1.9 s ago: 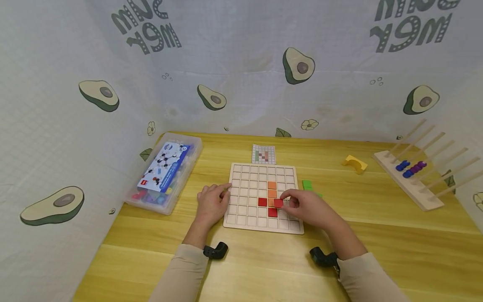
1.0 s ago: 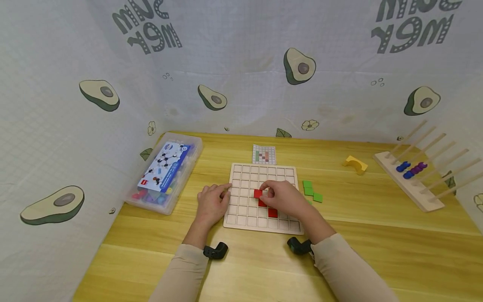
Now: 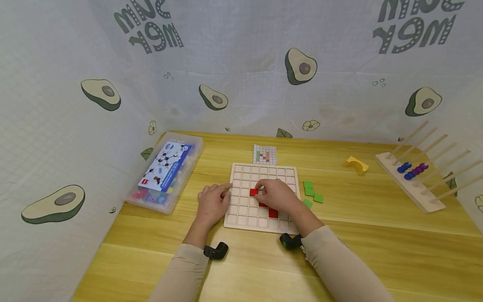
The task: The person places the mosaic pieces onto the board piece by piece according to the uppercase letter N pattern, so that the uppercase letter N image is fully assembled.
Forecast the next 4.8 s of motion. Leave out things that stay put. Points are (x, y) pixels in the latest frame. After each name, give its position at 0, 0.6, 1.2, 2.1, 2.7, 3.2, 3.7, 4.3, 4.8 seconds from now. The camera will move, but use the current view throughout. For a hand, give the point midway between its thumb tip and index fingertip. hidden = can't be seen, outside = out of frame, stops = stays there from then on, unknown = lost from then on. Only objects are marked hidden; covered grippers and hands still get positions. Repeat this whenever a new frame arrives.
green square tile: (318, 198) (318, 198) (318, 198) (318, 198) (319, 198) (319, 198) (318, 196) (302, 193) (281, 193)
right hand: (265, 195) (270, 193) (289, 197) (328, 200) (331, 201) (331, 201) (330, 200) (314, 196) (292, 196)

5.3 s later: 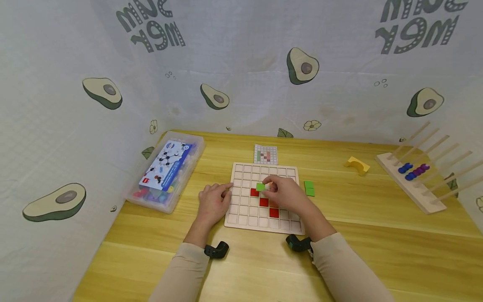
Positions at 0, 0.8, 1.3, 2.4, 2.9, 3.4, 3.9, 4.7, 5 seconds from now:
green square tile: (260, 187) (248, 183) stops
right hand: (271, 190) (258, 185) (257, 184) (274, 186) (308, 187) (323, 189) (325, 193) stops

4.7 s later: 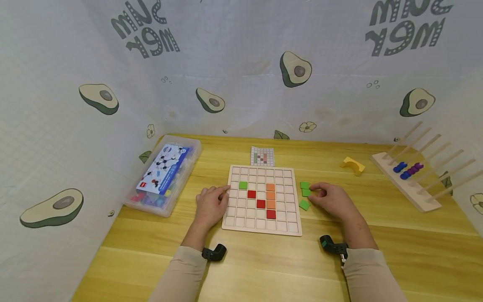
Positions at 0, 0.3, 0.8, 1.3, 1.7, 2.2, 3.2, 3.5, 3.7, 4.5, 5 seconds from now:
green square tile: (306, 192) (306, 192) (304, 189) (288, 188) (270, 190) (251, 193) (243, 193) stops
right hand: (319, 195) (319, 195) (316, 191) (300, 191) (282, 194) (261, 197) (254, 196) (254, 196) (254, 196) (253, 194) (279, 190)

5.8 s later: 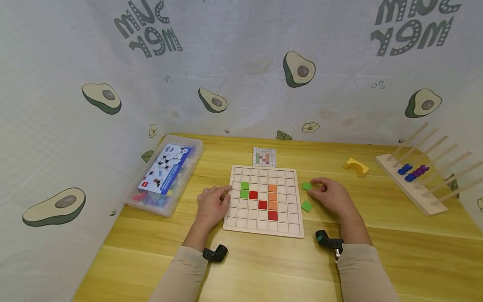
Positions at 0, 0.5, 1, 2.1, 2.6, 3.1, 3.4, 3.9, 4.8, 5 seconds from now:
green square tile: (306, 186) (306, 187) (304, 184) (256, 199) (245, 201) stops
right hand: (319, 188) (319, 189) (316, 186) (266, 202) (255, 204) (253, 205) (258, 205) (283, 205) (318, 211) (319, 211)

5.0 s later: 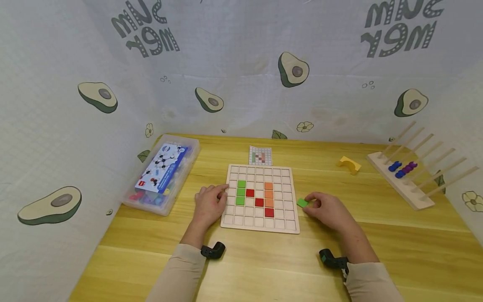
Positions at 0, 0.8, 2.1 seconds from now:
green square tile: (303, 203) (288, 204) (241, 210)
right hand: (314, 207) (300, 208) (252, 213)

